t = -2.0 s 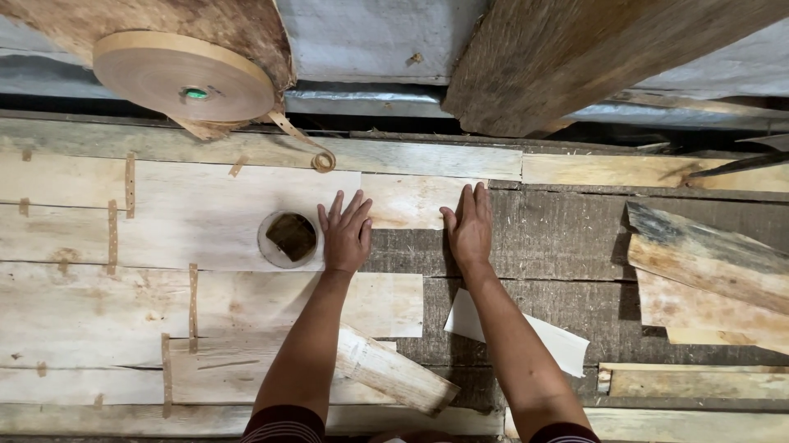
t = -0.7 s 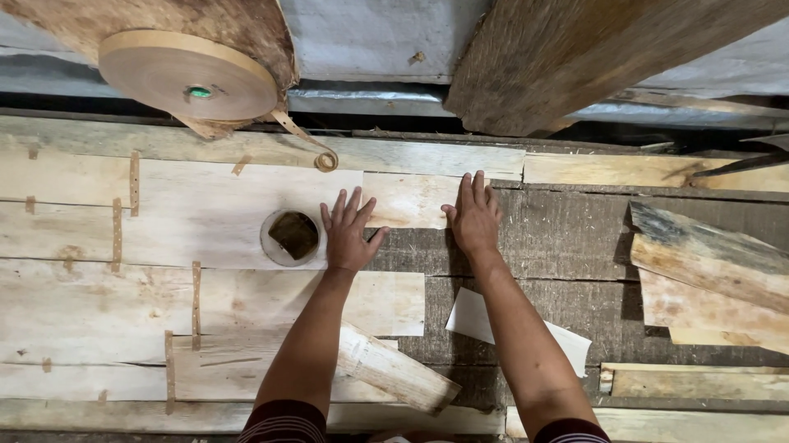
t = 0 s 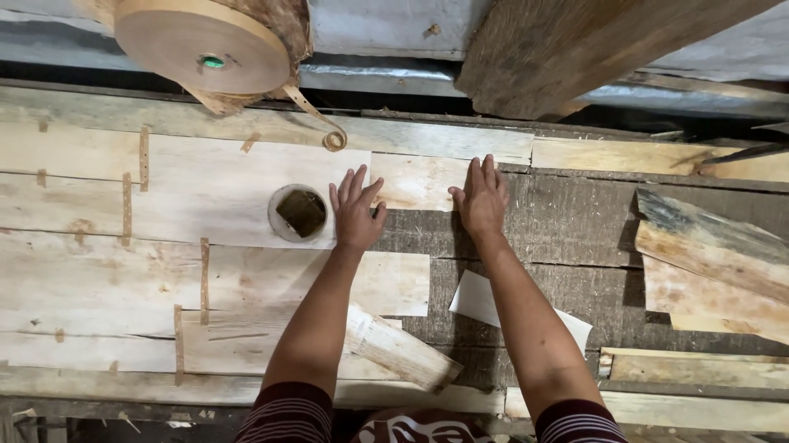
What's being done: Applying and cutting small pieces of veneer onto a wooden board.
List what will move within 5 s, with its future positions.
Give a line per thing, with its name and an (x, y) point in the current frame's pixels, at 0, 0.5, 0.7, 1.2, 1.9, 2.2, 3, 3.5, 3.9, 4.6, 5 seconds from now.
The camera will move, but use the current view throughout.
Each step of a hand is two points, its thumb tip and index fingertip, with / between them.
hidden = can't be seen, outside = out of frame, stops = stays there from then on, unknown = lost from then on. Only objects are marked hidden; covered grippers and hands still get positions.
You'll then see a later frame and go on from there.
long tapered veneer strip: (394, 347) (394, 347) (394, 347) (394, 347) (390, 334) (393, 337) (439, 275) (444, 256) (454, 236) (452, 229) (448, 231)
left hand: (382, 204)/(382, 182) (381, 208)/(379, 181) (384, 205)/(379, 181) (384, 207)/(380, 185) (376, 278)/(382, 267) (378, 300)/(382, 288) (371, 261)/(357, 251) (367, 247)/(368, 243) (366, 250)/(367, 236) (371, 255)/(368, 240) (370, 256)/(365, 241)
right hand: (449, 192)/(478, 158) (450, 195)/(478, 162) (454, 196)/(477, 164) (460, 198)/(478, 170) (468, 306)/(467, 292) (437, 343)/(440, 345) (503, 275)/(502, 273) (513, 258)/(517, 243) (523, 236)/(532, 225) (520, 226)/(527, 214) (516, 226)/(522, 218)

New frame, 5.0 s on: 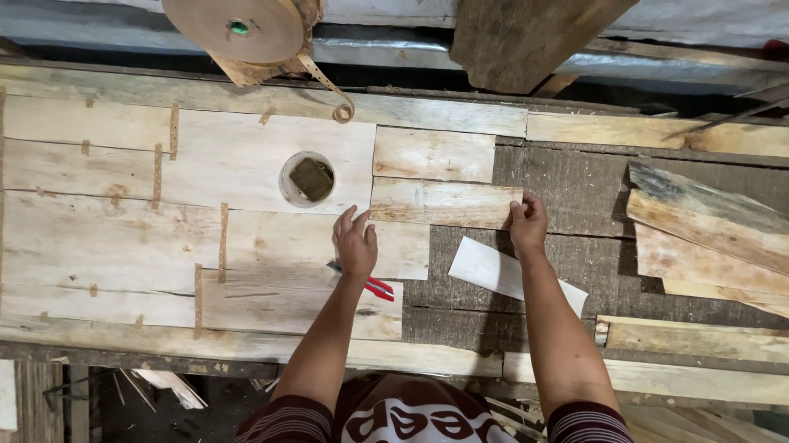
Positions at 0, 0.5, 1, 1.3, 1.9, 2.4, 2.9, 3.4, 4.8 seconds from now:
red utility knife: (372, 283) (372, 283) (372, 283) (372, 283) (372, 283) (372, 283) (372, 283) (367, 285) (440, 206)
left hand: (372, 227)/(368, 213) (372, 227)/(369, 212) (369, 225)/(369, 212) (370, 226)/(369, 213) (370, 226)/(368, 212) (369, 226)/(367, 212) (367, 236)/(367, 223) (353, 268)/(355, 260) (366, 227)/(367, 212)
right hand: (514, 202)/(520, 195) (515, 203)/(521, 192) (515, 205)/(518, 195) (514, 206)/(518, 194) (511, 207)/(519, 194) (512, 209)/(522, 194) (507, 222)/(519, 207) (415, 276)/(414, 274) (438, 222)/(447, 222)

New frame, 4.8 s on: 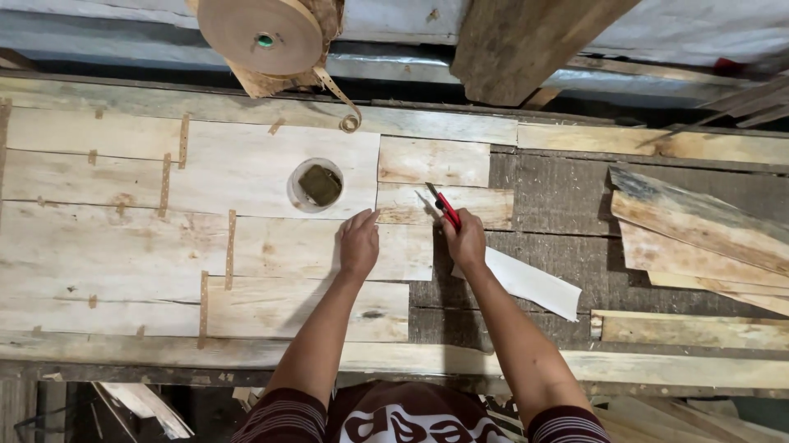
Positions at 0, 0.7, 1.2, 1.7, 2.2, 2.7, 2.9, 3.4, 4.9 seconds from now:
red utility knife: (445, 206) (432, 194) (435, 194) (443, 212) (401, 217) (400, 214) stops
left hand: (375, 227)/(376, 212) (371, 209)/(376, 207) (386, 204)/(390, 196) (386, 206)/(387, 196) stops
right hand: (444, 220)/(452, 220) (431, 203)/(440, 193) (432, 204)/(439, 195) (446, 219)/(443, 211) (403, 220)/(403, 210) (400, 218)/(399, 209) (400, 219)/(399, 208) (400, 219)/(398, 206) (417, 216)/(396, 204)

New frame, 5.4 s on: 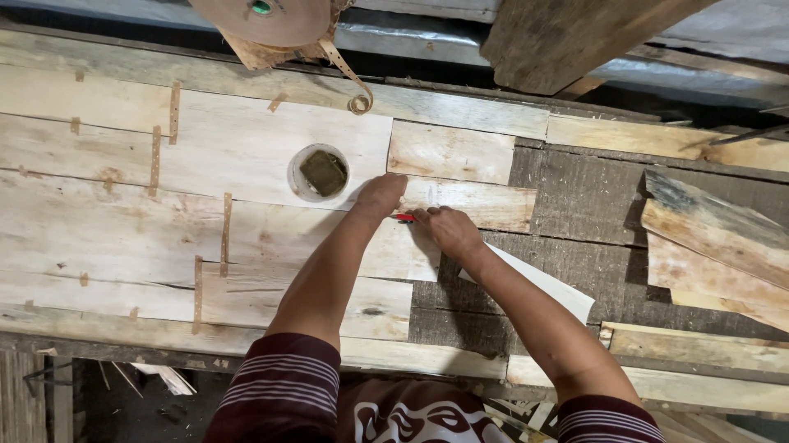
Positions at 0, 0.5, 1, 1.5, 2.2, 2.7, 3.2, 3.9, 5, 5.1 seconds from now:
red utility knife: (413, 218) (418, 218) (422, 217) (428, 218) (447, 219) (474, 221) (479, 226) (476, 225) (508, 225) (509, 224)
left hand: (395, 201)/(397, 192) (394, 201)/(396, 191) (393, 202)/(396, 190) (393, 201)/(397, 186) (393, 199)/(397, 186) (393, 195)/(398, 187) (410, 210)/(408, 189) (446, 219)/(408, 184) stops
right hand: (437, 220)/(420, 206) (447, 221)/(427, 207) (447, 220)/(427, 206) (450, 220)/(434, 209) (473, 222)/(454, 210) (503, 225)/(478, 212) (507, 230)/(485, 215) (504, 230)/(486, 218) (536, 227)/(511, 215) (536, 227)/(514, 215)

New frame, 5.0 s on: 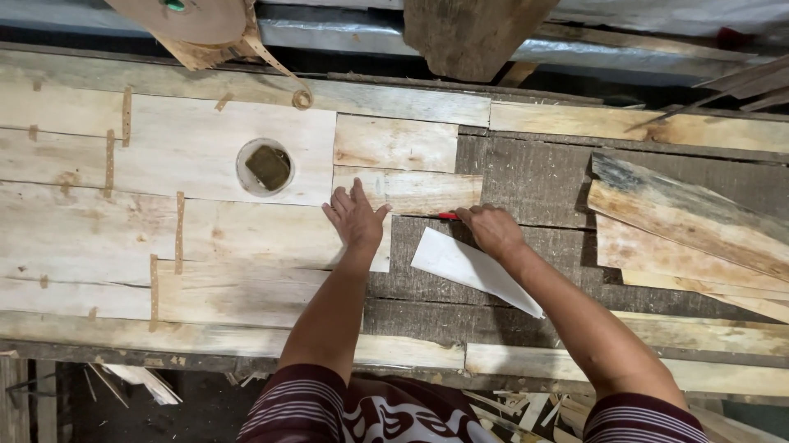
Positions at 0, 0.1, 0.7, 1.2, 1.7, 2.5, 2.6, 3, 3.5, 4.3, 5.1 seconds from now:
red utility knife: (455, 217) (456, 216) (474, 217) (482, 220) (492, 220) (513, 223) (516, 223) (438, 228) (411, 219) (419, 211) (421, 215)
left hand: (391, 209)/(353, 179) (391, 209)/(352, 180) (390, 209)/(353, 180) (391, 209)/(353, 180) (390, 209)/(352, 179) (389, 213)/(352, 180) (388, 215)/(352, 181) (364, 204)/(352, 189) (343, 240)/(342, 227) (328, 246)/(330, 234) (339, 251)/(342, 237)
right hand: (481, 217)/(459, 206) (482, 217)/(462, 207) (496, 217)/(481, 205) (519, 223)/(486, 207) (528, 224)/(497, 208) (528, 227)/(518, 216) (521, 229)/(519, 220) (449, 232)/(444, 227) (419, 226)/(420, 216) (436, 219)/(435, 211) (430, 225)/(432, 214)

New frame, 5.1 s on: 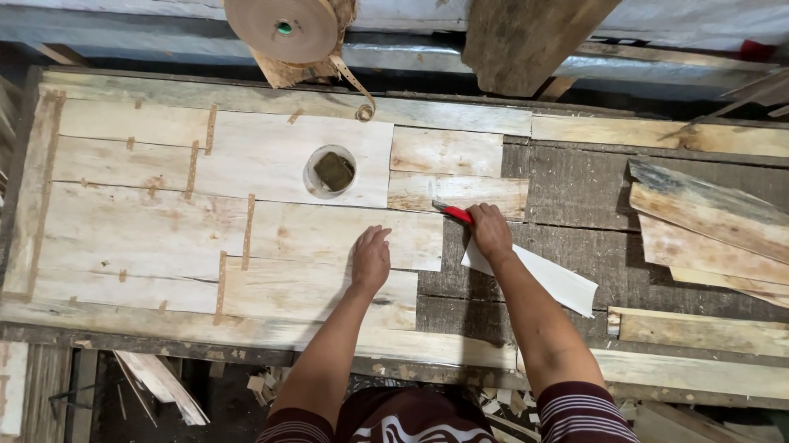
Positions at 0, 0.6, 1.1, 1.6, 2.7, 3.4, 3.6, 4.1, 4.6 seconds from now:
red utility knife: (459, 214) (459, 211) (447, 214) (456, 190) (512, 153) (486, 131) (487, 137) (488, 152) (482, 182)
thin veneer sliver: hidden hidden hidden (431, 182) (430, 150) (433, 96) (417, 90) hidden hidden
left hand: (385, 243)/(388, 231) (387, 244)/(389, 231) (388, 244)/(389, 231) (406, 219)/(401, 211) (448, 152)/(450, 154) (427, 107)/(422, 97) (426, 105)/(414, 92) (411, 144)/(414, 136) (399, 207)/(387, 182)
right hand: (467, 223)/(469, 213) (469, 220)/(472, 212) (457, 218)/(457, 217) (468, 205)/(464, 196) (499, 161)/(498, 154) (473, 133)/(467, 128) (476, 141)/(471, 134) (474, 160)/(473, 163) (472, 194)/(476, 193)

